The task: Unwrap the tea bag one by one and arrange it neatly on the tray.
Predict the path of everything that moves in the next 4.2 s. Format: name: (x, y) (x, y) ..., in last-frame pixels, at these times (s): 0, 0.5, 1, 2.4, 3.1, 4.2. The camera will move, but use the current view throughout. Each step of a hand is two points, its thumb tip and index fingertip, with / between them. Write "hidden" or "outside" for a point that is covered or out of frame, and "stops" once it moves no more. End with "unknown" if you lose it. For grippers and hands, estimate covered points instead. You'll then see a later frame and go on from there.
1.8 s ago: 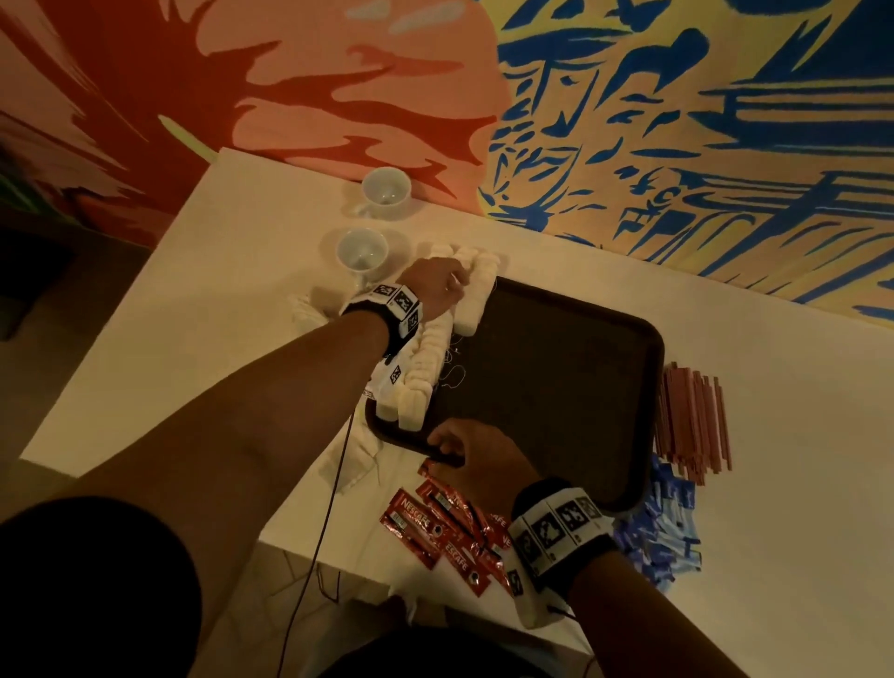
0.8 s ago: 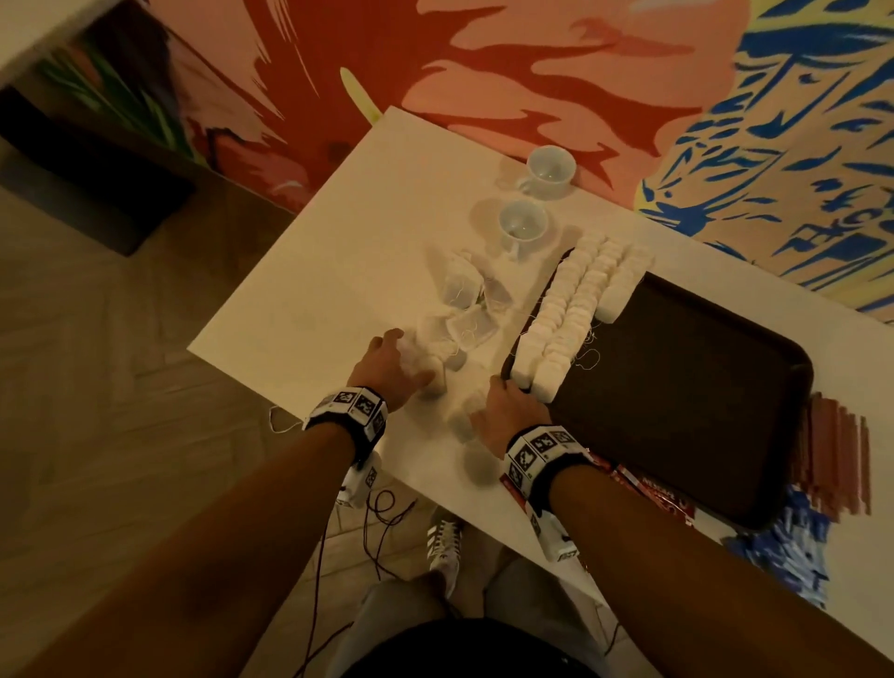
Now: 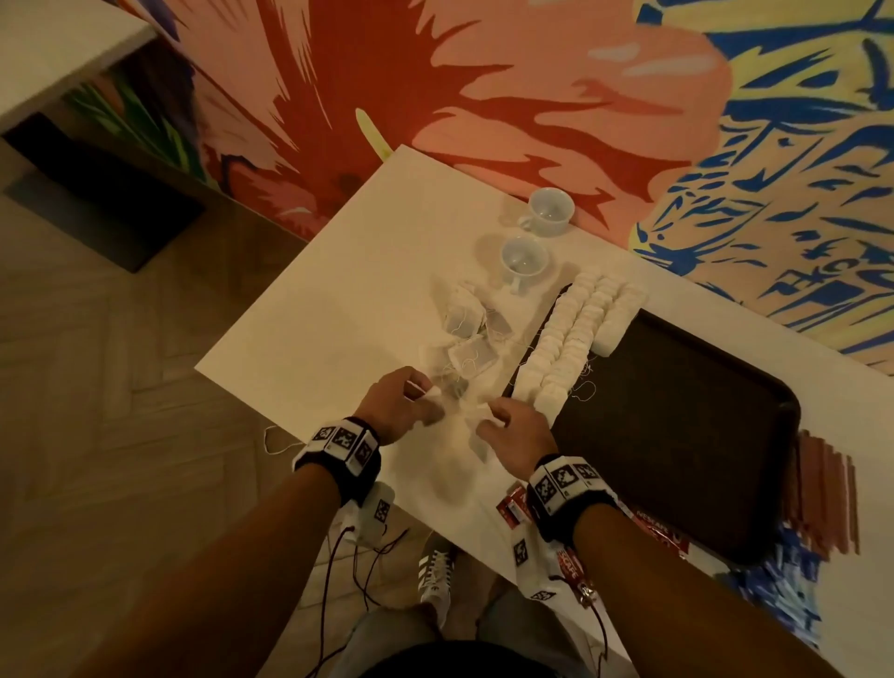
bunch of white tea bags: (482, 418) (491, 431) (526, 414) (500, 362) (589, 398) (676, 434)
white tea bag: (434, 401) (470, 418) hidden hidden hidden hidden
white tea bag: (472, 356) (472, 356) (472, 356) (429, 370) (533, 407) (543, 474)
left hand: (440, 410)/(430, 395) (482, 431)/(470, 412) (448, 391)/(450, 369) (438, 359)/(433, 371) (546, 405)/(544, 394) (540, 489)/(533, 450)
right hand: (473, 422)/(479, 407) (472, 398)/(461, 406) (514, 404)/(508, 393) (478, 361)/(488, 374) (564, 376)/(554, 380) (639, 446)/(633, 412)

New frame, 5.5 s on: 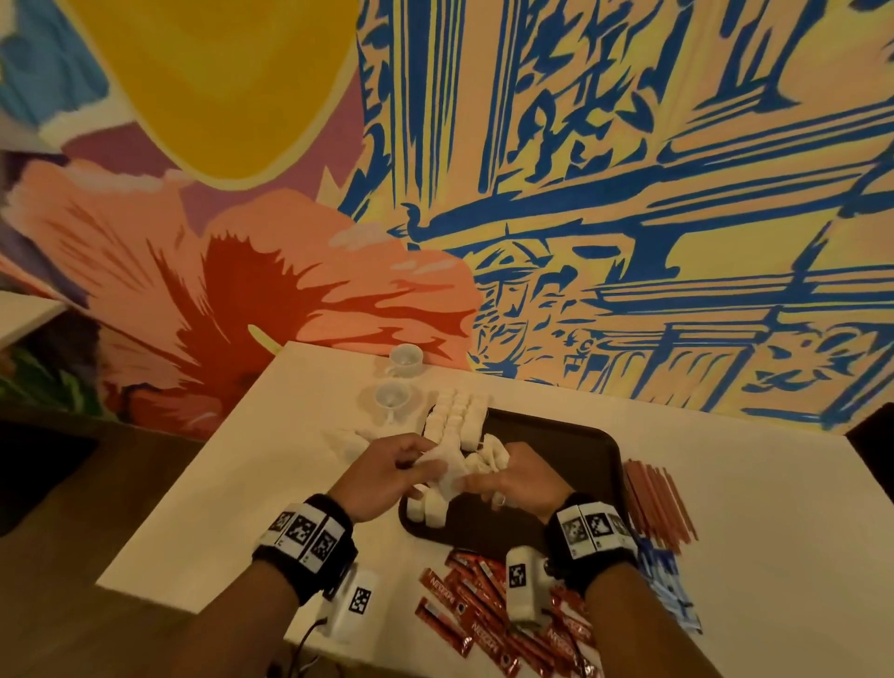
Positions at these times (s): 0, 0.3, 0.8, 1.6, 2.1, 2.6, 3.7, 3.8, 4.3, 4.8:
bunch of white tea bags: (489, 460) (539, 470) (563, 499) (530, 441) (522, 428) (525, 422) (543, 443) (544, 446) (550, 453) (548, 443)
white tea bag: (443, 468) (493, 485) (518, 511) (474, 418) (472, 419) (477, 414) (467, 413) (472, 437) (469, 442) hidden
left hand: (442, 465)/(442, 456) (504, 489)/(503, 487) (522, 506)/(513, 510) (482, 426)/(483, 418) (501, 430)/(504, 417) (489, 422)/(484, 413) (473, 412)/(472, 414) (476, 433)/(475, 436) (471, 427)/(474, 431) (504, 400)/(504, 405)
right hand: (457, 485)/(464, 479) (507, 486)/(517, 494) (533, 516)/(539, 518) (513, 449)/(495, 437) (500, 437)/(492, 428) (503, 409)/(491, 420) (532, 429)/(519, 437) (532, 431)/(520, 437) (534, 444)/(527, 447) (531, 455)/(530, 424)

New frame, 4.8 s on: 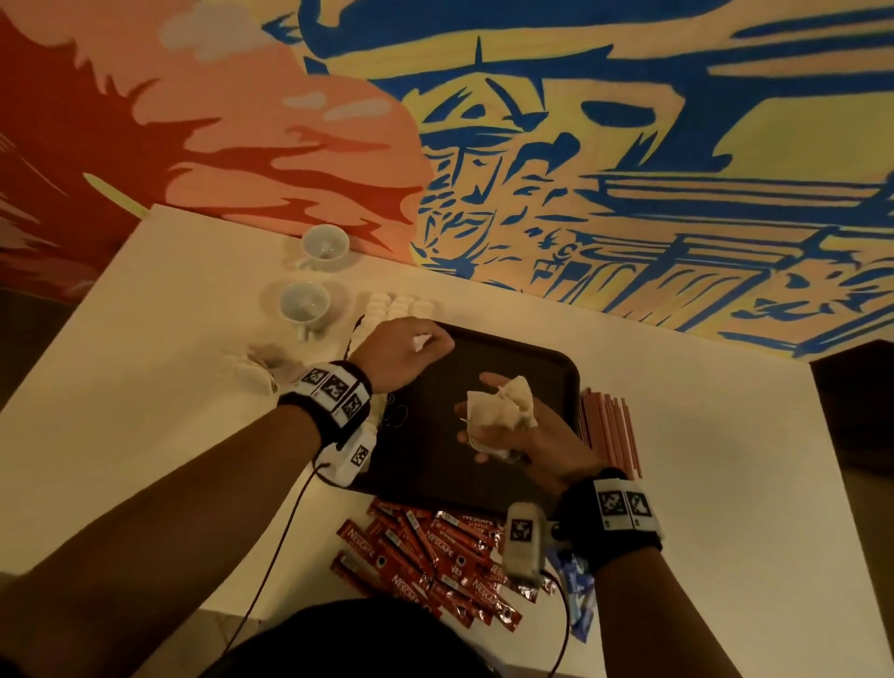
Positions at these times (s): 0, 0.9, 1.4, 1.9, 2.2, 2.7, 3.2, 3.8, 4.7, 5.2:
bunch of white tea bags: (500, 412) (554, 441) (530, 445) (529, 434) (500, 422) (492, 399) (519, 402) (514, 409) (484, 427) (451, 415)
white tea bag: hidden (448, 404) (444, 431) (452, 425) (415, 421) (416, 376) (398, 359) (401, 368) hidden hidden
white tea bag: hidden hidden hidden hidden hidden hidden hidden hidden (424, 497) (432, 459)
left hand: (449, 340)/(449, 341) (439, 386)/(430, 383) (497, 422)/(490, 427) (455, 401)/(454, 401) (441, 391)/(437, 393) (418, 364)/(411, 362) (398, 360)/(387, 352) (400, 351)/(391, 354) (431, 397)/(432, 399) (470, 383)/(464, 379)
right hand: (475, 433)/(480, 378) (536, 418)/(501, 402) (497, 444)/(483, 441) (509, 445)/(479, 424) (476, 437)/(461, 423) (470, 396)/(449, 391) (504, 400)/(501, 397) (506, 411)/(503, 408) (467, 433)/(461, 414) (414, 460)/(413, 405)

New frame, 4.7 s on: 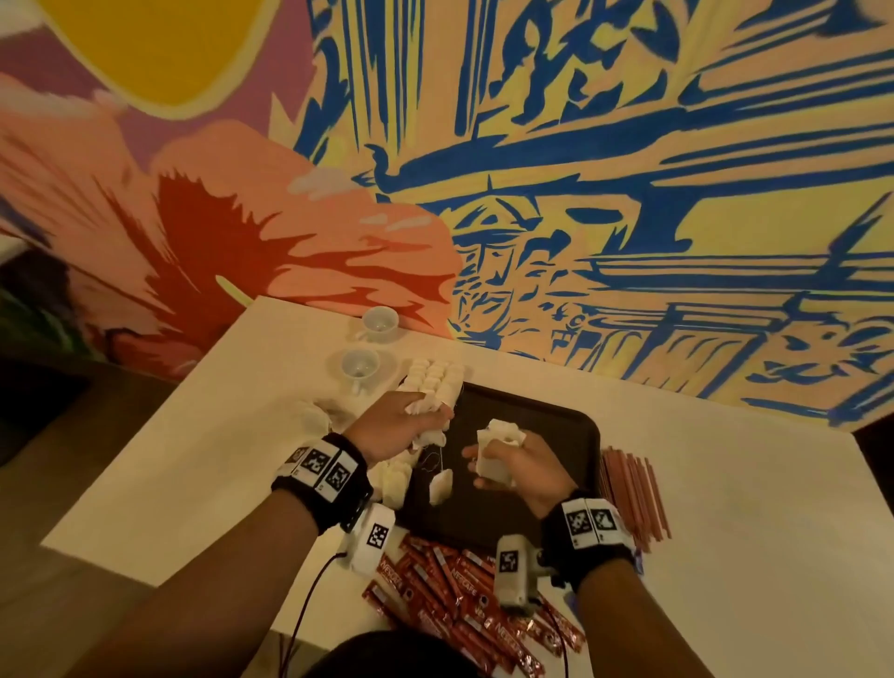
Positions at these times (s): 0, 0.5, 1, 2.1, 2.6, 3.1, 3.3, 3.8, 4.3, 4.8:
bunch of white tea bags: (497, 449) (469, 435) (487, 425) (464, 417) (461, 425) (432, 438) (432, 441) (399, 439) (424, 420) (439, 407)
white tea bag: (441, 486) (448, 454) (465, 431) (438, 422) (431, 426) (431, 426) (431, 426) (431, 426) hidden hidden
white tea bag: hidden hidden hidden (335, 442) (335, 442) (344, 460) (344, 461) (338, 445) (376, 427) (411, 411)
left hand: (450, 412)/(453, 417) (475, 390)/(474, 394) (415, 366)/(416, 374) (331, 381)/(341, 389) (306, 410)/(301, 424) (352, 458)/(326, 456) (350, 460)/(328, 457) (354, 452)/(335, 463) (395, 431)/(385, 422) (404, 418)/(409, 415)
right hand: (482, 452)/(478, 438) (437, 467)/(439, 429) (470, 427)/(464, 424) (447, 429)/(463, 421) (446, 431)/(453, 432) (419, 444)/(410, 444) (419, 449)/(412, 449) (377, 439)/(380, 448) (402, 422)/(403, 430) (411, 408)/(415, 422)

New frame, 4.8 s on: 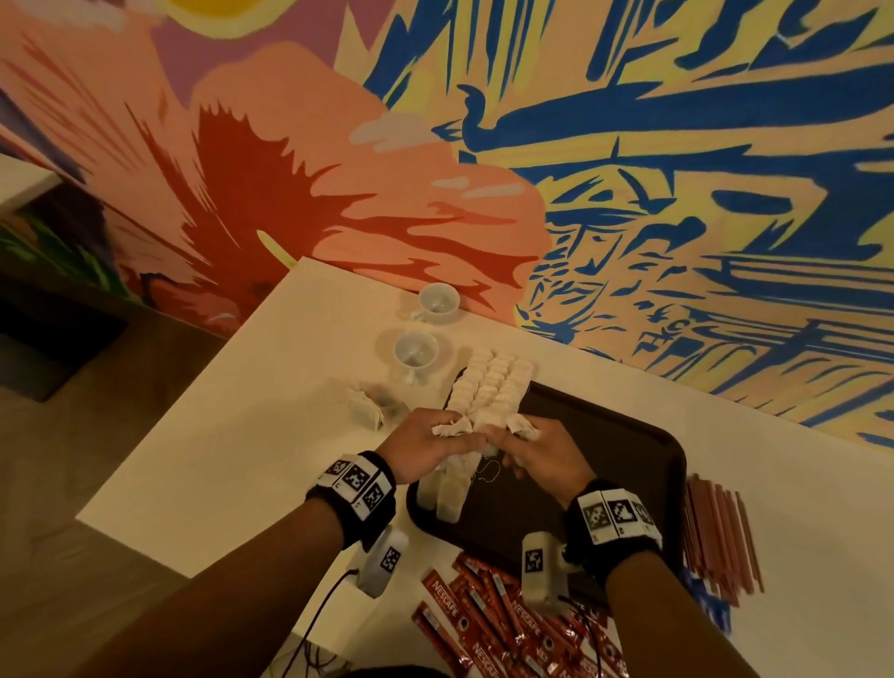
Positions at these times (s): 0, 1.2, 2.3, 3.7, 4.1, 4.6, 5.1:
bunch of white tea bags: (521, 426) (522, 432) (628, 525) (669, 593) (663, 635) (624, 581) (611, 520)
white tea bag: (486, 426) (498, 443) hidden hidden hidden hidden hidden
white tea bag: hidden hidden hidden hidden (612, 572) (563, 525) (504, 426)
left hand: (480, 437)/(483, 431) (406, 441)/(395, 462) (617, 492)/(627, 488) (621, 537)/(603, 568) (636, 560)/(618, 553) (564, 507)/(547, 505) (513, 403)/(496, 398)
right hand: (489, 425)/(490, 439) (499, 443)/(521, 431) (574, 536)/(558, 491) (655, 561)/(625, 547) (614, 605)/(600, 565) (585, 551)/(571, 539) (623, 475)/(586, 495)

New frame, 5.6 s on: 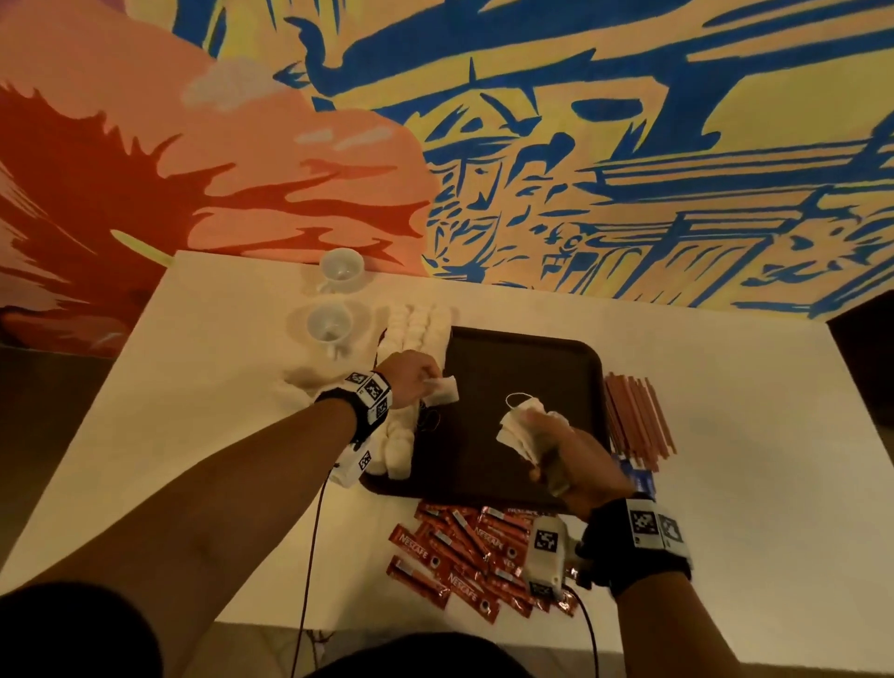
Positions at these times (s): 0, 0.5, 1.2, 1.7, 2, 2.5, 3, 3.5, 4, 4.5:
bunch of white tea bags: (529, 435) (523, 443) (530, 412) (554, 413) (578, 419) (632, 442) (592, 421) (549, 405) (525, 375) (506, 369)
white tea bag: hidden hidden hidden (507, 389) (518, 423) (517, 444) (529, 427) (495, 417) (459, 369) (453, 360)
left hand: (435, 384)/(437, 380) (427, 376)/(440, 381) (431, 344)/(436, 339) (492, 397)/(484, 392) (509, 408)/(498, 423) (500, 441)/(506, 429) (529, 410)/(529, 408) (491, 384)/(493, 400) (470, 387)/(455, 397) (443, 370)/(418, 386)
right hand: (528, 411)/(517, 424) (522, 421)/(512, 435) (522, 416)/(515, 408) (526, 397)/(513, 376) (559, 406)/(547, 386) (606, 436)/(587, 410) (548, 423)/(543, 420) (507, 419)/(511, 422) (483, 382)/(479, 384) (463, 375)/(465, 375)

